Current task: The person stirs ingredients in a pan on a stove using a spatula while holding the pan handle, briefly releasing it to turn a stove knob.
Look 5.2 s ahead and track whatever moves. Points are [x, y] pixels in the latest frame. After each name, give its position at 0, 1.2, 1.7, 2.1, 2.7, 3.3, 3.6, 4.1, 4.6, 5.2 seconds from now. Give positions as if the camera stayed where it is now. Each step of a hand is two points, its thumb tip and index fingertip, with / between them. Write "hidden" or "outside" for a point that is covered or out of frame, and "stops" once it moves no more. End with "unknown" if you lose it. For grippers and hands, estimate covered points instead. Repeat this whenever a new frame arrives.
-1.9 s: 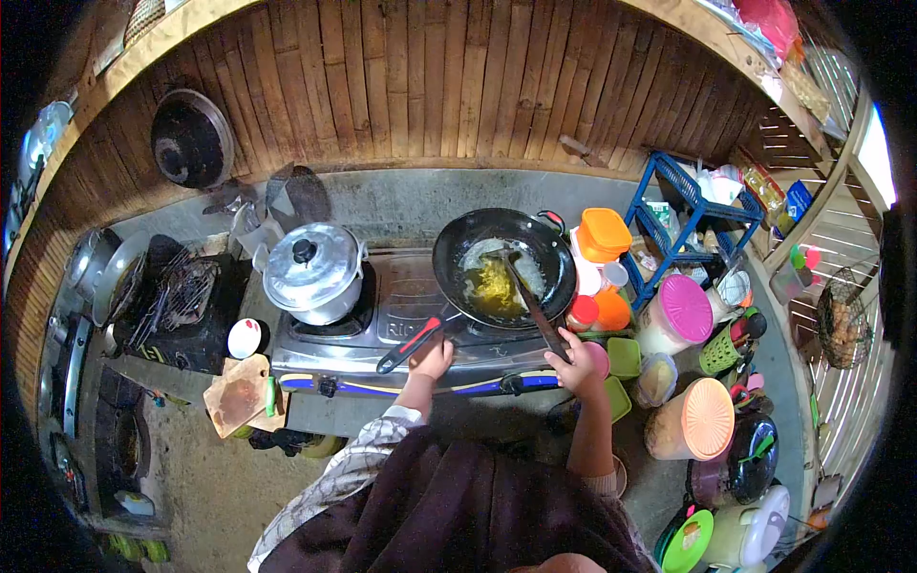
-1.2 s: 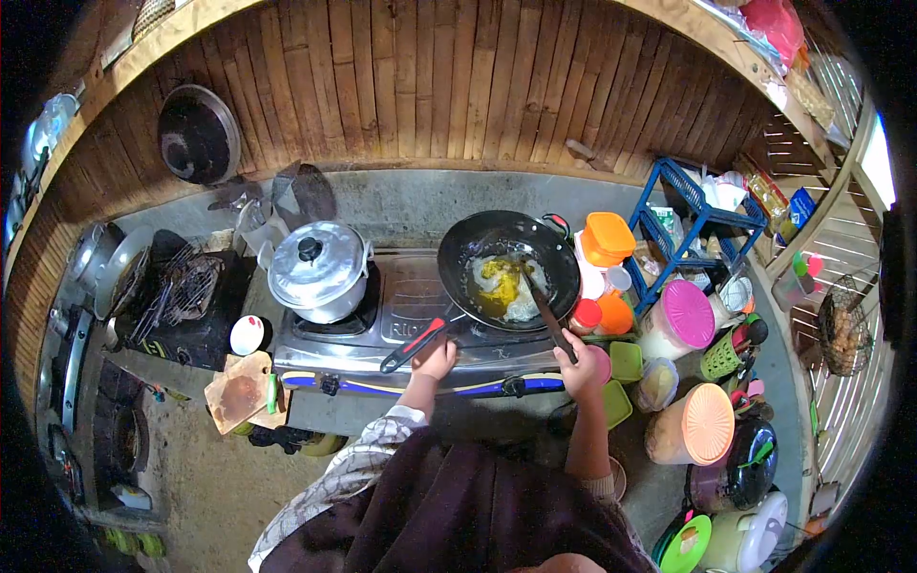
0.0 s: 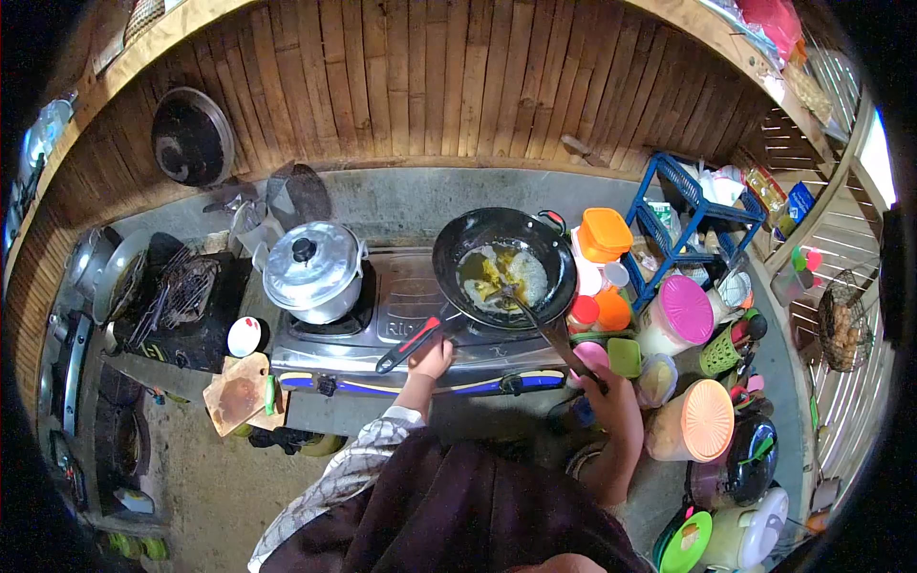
long brown-handled spatula: [549, 332] [560, 323] [554, 348] [529, 323] [546, 324] [577, 348] [581, 353] [557, 330] [549, 307] [539, 280]
left hand: [447, 336]/[439, 333] [446, 338]/[439, 330] [446, 338]/[440, 333] [447, 338]/[439, 333] [447, 338]/[438, 325] [461, 390]/[461, 387] [402, 354]/[385, 331] [421, 345]/[418, 317] [425, 332]/[421, 308] [429, 325]/[425, 301]
right hand: [587, 379]/[589, 365] [578, 366]/[584, 348] [589, 395]/[594, 374] [559, 366]/[564, 344] [560, 362]/[565, 340] [614, 394]/[617, 374] [620, 399]/[625, 376] [589, 374]/[591, 354] [570, 340]/[573, 322] [554, 309]/[556, 293]

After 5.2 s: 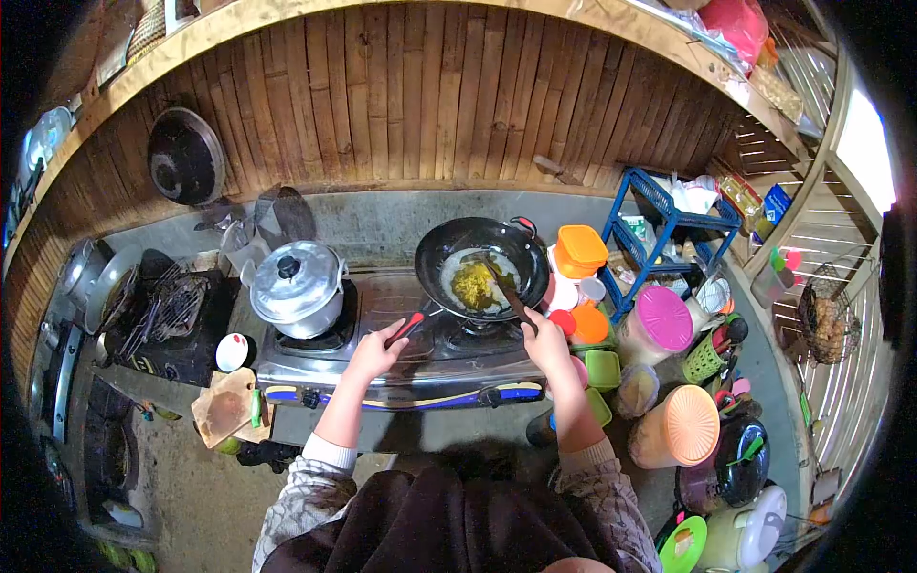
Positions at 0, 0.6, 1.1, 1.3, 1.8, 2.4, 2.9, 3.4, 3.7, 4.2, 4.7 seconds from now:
long brown-handled spatula: [510, 294] [527, 320] [538, 346] [545, 362] [529, 353] [523, 339] [523, 324] [534, 337] [543, 353] [533, 342] [520, 337]
black wok with red-and-black handle: [481, 269] [482, 278] [481, 289] stops
left hand: [405, 338]/[402, 315] [404, 352]/[400, 330] [396, 364]/[394, 340] [397, 366]/[393, 341] [456, 404]/[454, 405] [432, 354]/[427, 355] stops
right hand: [525, 321]/[527, 306] [550, 353]/[552, 334] [576, 390]/[575, 372] [585, 404]/[586, 383] [563, 401]/[569, 380] [541, 387]/[548, 364] [537, 366]/[543, 346] [555, 383]/[559, 363] [586, 397]/[584, 379] [565, 388]/[567, 375] [525, 384]/[537, 364]

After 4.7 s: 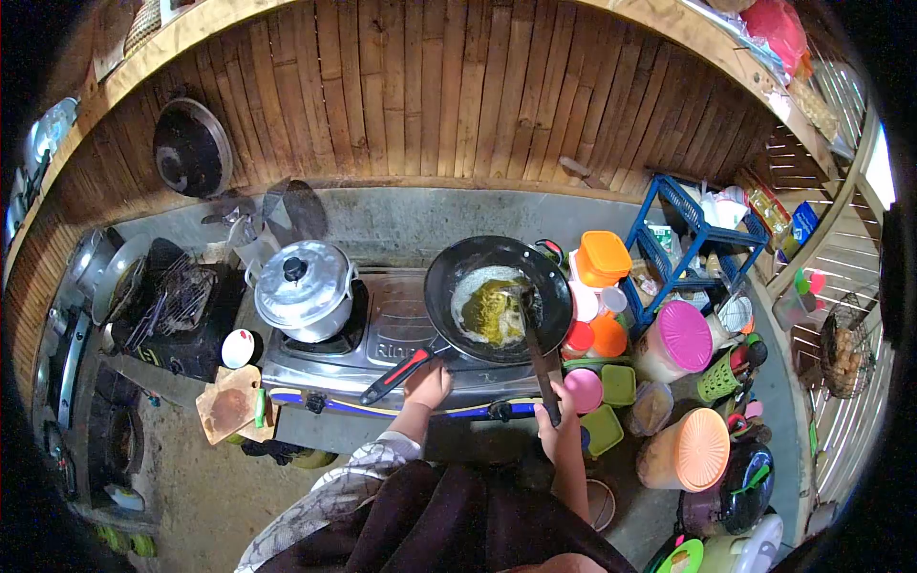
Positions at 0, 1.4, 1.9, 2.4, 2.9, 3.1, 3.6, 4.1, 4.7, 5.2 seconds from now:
long brown-handled spatula: [537, 355] [549, 360] [531, 352] [558, 364] [562, 374] [555, 365] [524, 341] [535, 353] [568, 375] [551, 355]
right hand: [538, 405]/[553, 384] [557, 408]/[566, 393] [533, 400]/[544, 381] [583, 407]/[585, 396] [597, 413]/[601, 403] [583, 407]/[587, 396] [532, 394]/[542, 374] [549, 401]/[560, 380] [606, 412]/[611, 402] [563, 399]/[572, 384]

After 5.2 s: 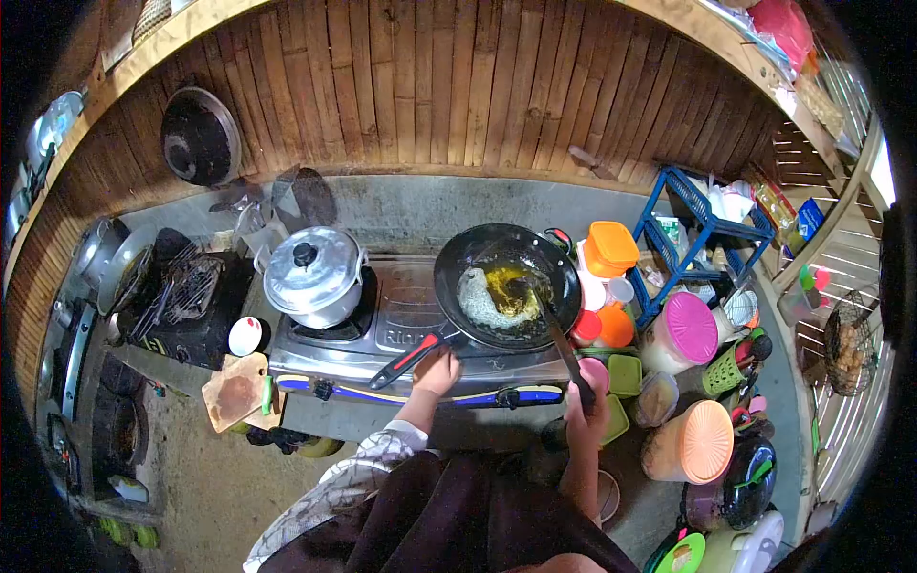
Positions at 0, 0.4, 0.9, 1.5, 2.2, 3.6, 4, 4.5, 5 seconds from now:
long brown-handled spatula: [560, 341] [537, 335] [554, 345] [565, 363] [529, 339] [538, 349] [525, 333] [547, 342] [560, 371]
right hand: [572, 385]/[581, 370] [542, 387]/[549, 372] [577, 393]/[585, 381] [596, 405]/[606, 398] [521, 403]/[531, 381] [536, 407]/[551, 389] [522, 399]/[533, 375] [556, 398]/[566, 383] [589, 420]/[598, 409]

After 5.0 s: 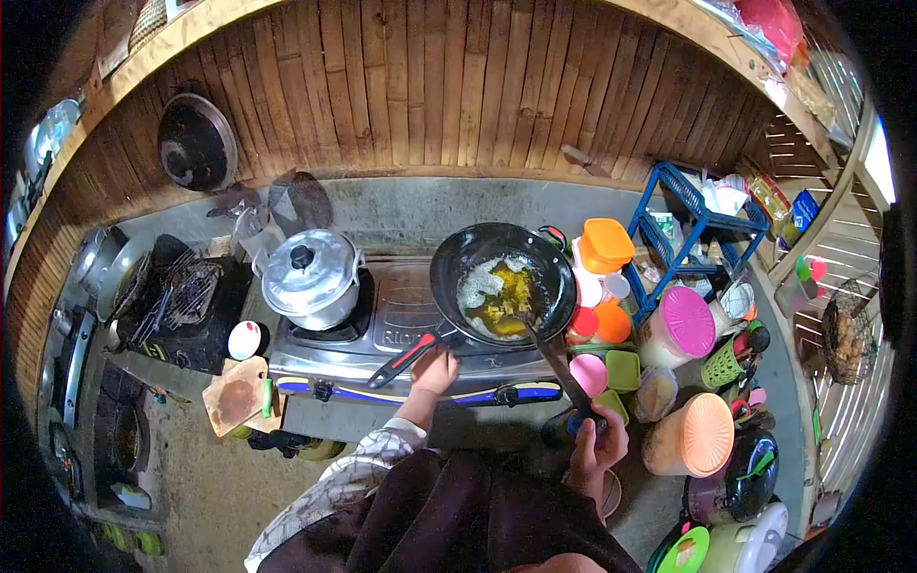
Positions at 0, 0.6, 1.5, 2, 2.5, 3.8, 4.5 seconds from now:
long brown-handled spatula: [556, 365] [538, 353] [534, 335] [562, 354] [549, 351] [567, 356] [551, 357]
right hand: [586, 414]/[595, 403] [543, 407]/[555, 391] [539, 393]/[552, 372] [597, 406]/[603, 392] [573, 405]/[580, 390] [604, 405]/[605, 398] [570, 405]/[578, 397]

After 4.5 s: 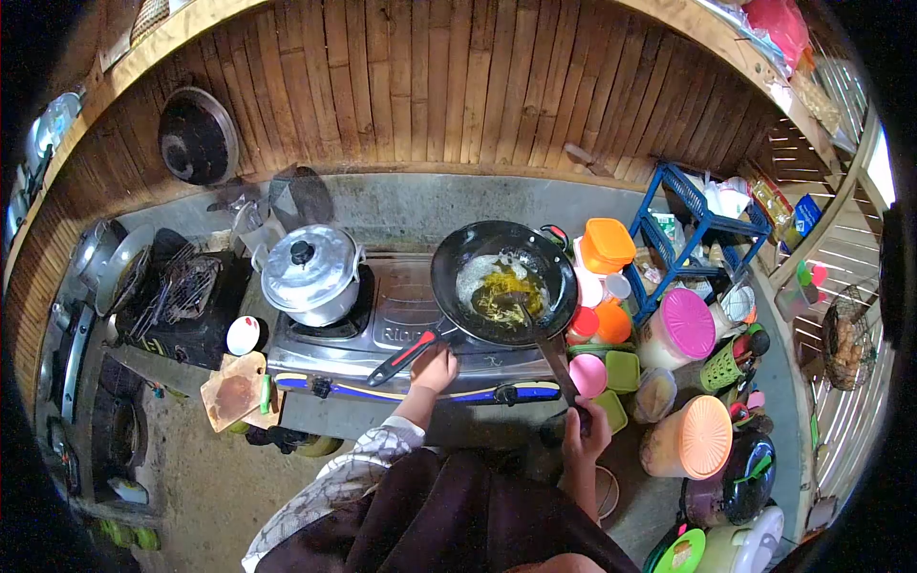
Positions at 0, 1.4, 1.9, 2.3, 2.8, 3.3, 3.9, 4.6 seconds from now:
long brown-handled spatula: [552, 357] [573, 371] [546, 340] [535, 334] [555, 347] [557, 366] [522, 335] [539, 328]
right hand: [571, 406]/[578, 398] [609, 422]/[615, 413] [563, 396]/[570, 385] [540, 388]/[550, 367] [574, 396]/[581, 382] [592, 415]/[594, 411] [522, 390]/[532, 372] [553, 372]/[564, 358]

